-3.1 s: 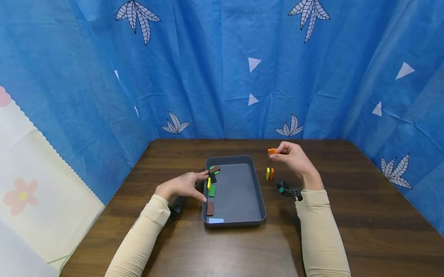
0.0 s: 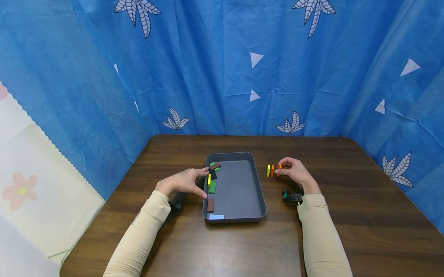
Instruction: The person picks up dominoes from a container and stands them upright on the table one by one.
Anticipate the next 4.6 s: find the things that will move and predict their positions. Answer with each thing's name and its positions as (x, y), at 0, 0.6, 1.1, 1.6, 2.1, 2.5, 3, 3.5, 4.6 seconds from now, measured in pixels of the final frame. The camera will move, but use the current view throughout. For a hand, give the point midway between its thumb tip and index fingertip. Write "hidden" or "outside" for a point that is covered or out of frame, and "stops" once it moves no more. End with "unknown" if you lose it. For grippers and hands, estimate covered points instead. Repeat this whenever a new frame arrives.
right hand: (278, 170) (277, 171) (276, 172) (276, 173) (276, 173) (280, 170) (287, 161) (279, 146) (221, 164)

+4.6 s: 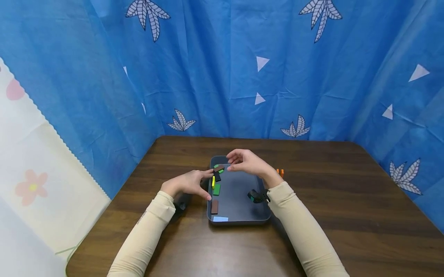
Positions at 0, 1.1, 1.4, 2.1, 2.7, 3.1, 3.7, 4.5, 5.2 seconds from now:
yellow domino: (214, 182) (214, 182) (214, 182) (212, 183) (213, 183) (213, 184) (217, 180) (222, 174) (223, 171)
right hand: (226, 165) (213, 182) (213, 183) (211, 185) (211, 186) (212, 186) (217, 183) (220, 178) (221, 171)

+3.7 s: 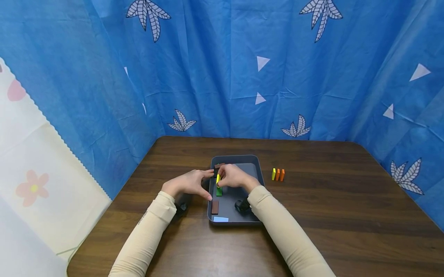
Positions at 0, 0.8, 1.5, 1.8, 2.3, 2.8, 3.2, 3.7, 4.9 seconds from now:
yellow domino: (218, 180) (222, 174) (223, 171) (225, 168) (228, 164) (241, 160) (251, 156) (263, 154) (285, 159)
right hand: (217, 183) (220, 178) (221, 171) (222, 168) (226, 164) (240, 157) (248, 155) (263, 151) (286, 157)

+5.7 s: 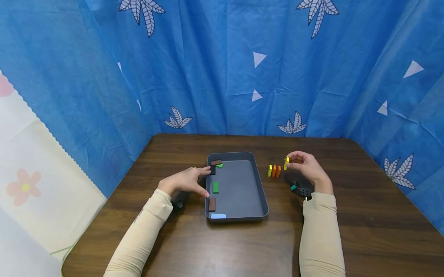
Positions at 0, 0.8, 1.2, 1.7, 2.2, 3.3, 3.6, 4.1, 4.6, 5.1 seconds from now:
yellow domino: (287, 163) (284, 170) stops
right hand: (287, 162) (286, 170) (285, 170) (284, 171) (284, 171) (285, 170) (290, 164) (280, 147) (252, 149) (229, 154)

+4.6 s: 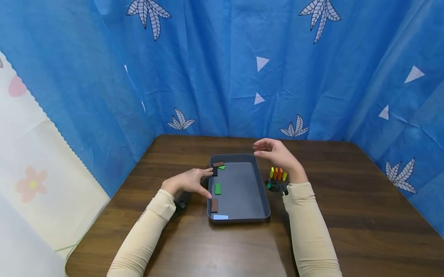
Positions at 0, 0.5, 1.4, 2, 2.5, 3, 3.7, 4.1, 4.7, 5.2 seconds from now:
right hand: (254, 151) (232, 155) (220, 176) (217, 181) (215, 184) (215, 188) (216, 190) (216, 189) (217, 190) (218, 185)

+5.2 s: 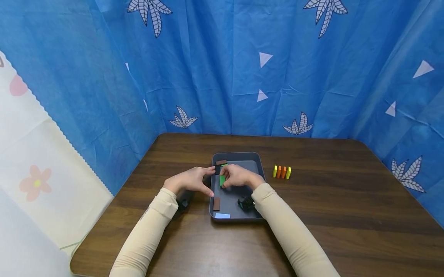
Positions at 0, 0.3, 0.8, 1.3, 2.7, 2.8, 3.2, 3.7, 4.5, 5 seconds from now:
green domino: (222, 181) (223, 179) (224, 173) (223, 197) (221, 193) (221, 193) (221, 188) (225, 173) (242, 159) (256, 154)
right hand: (220, 184) (222, 181) (221, 175) (222, 185) (221, 196) (221, 195) (221, 190) (225, 175) (240, 161) (254, 155)

